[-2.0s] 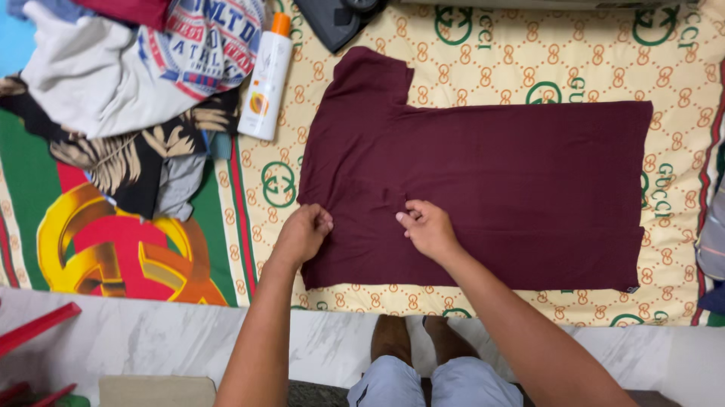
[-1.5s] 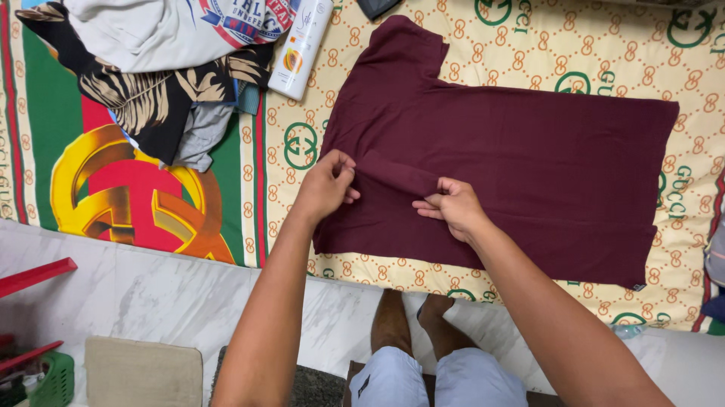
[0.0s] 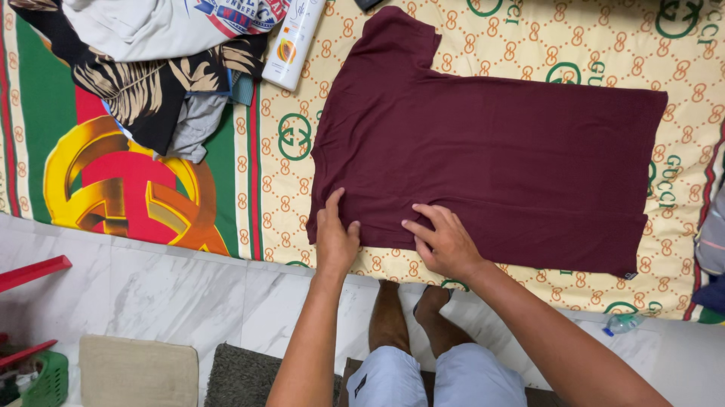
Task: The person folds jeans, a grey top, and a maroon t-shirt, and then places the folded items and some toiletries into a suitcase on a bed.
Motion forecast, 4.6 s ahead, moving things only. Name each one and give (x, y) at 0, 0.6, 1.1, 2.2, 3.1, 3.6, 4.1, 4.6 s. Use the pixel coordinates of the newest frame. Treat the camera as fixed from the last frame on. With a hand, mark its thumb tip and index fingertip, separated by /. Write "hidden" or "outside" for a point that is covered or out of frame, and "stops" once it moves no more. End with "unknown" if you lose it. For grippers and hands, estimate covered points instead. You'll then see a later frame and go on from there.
maroon t-shirt: (481, 164) (483, 163) (480, 179) (476, 203) (468, 204) (471, 206) (470, 212) (466, 204)
left hand: (359, 227)/(336, 194) (399, 191)/(399, 184) (384, 84)/(359, 49) (341, 205)/(338, 201) (343, 158)/(334, 151) (352, 153)/(343, 156) (410, 203)/(418, 171) (466, 214)/(472, 178)
right hand: (420, 240)/(406, 225) (553, 164)/(552, 151) (582, 133)/(613, 88) (645, 204)/(635, 200) (402, 177)/(399, 173) (404, 160)/(414, 159) (481, 198)/(499, 170) (581, 205)/(593, 174)

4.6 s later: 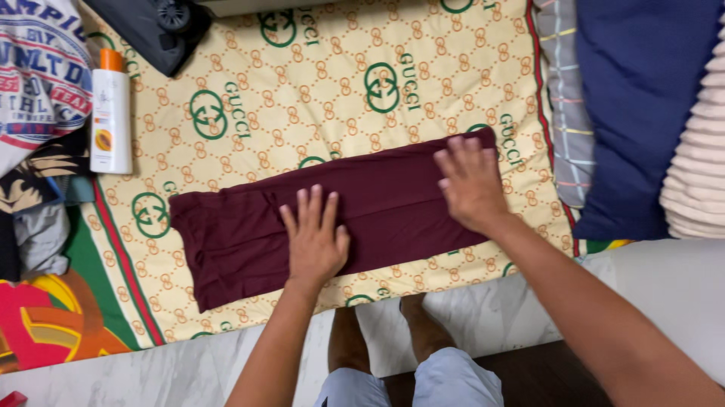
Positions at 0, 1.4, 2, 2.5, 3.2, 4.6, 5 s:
maroon t-shirt: (346, 215) (313, 224) (323, 215) (317, 223) (313, 220) (275, 217) (274, 216)
left hand: (337, 229)/(328, 194) (361, 265)/(352, 261) (342, 260)/(327, 251) (343, 205)/(325, 180) (368, 217)/(359, 211) (235, 278)/(232, 279) (258, 236)/(243, 215)
right hand: (443, 183)/(442, 151) (365, 177)/(366, 162) (372, 225)/(360, 206) (388, 225)/(374, 199) (403, 175)/(402, 152) (265, 264)/(246, 241) (262, 275)/(247, 232)

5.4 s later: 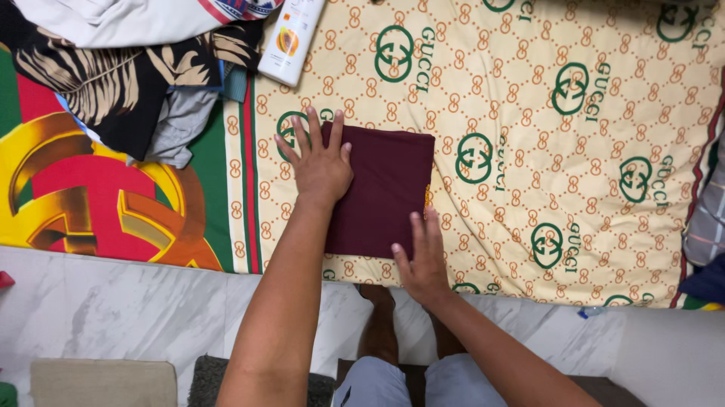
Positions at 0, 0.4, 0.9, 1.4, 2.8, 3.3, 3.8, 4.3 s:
maroon t-shirt: (374, 192) (384, 203) (563, 166) (510, 178) (505, 120) (479, 122) (474, 118) outside
left hand: (348, 147)/(340, 116) (406, 158)/(418, 144) (461, 192)/(481, 181) (465, 194)/(443, 181) (438, 144)/(449, 114) (431, 122)/(417, 130) (428, 101)/(410, 96) outside
right hand: (396, 246)/(416, 213) (409, 241)/(432, 203) (559, 242)/(558, 227) (540, 223)/(546, 209) (548, 162)/(561, 136) (521, 146)/(516, 141) (510, 130)/(522, 119) outside

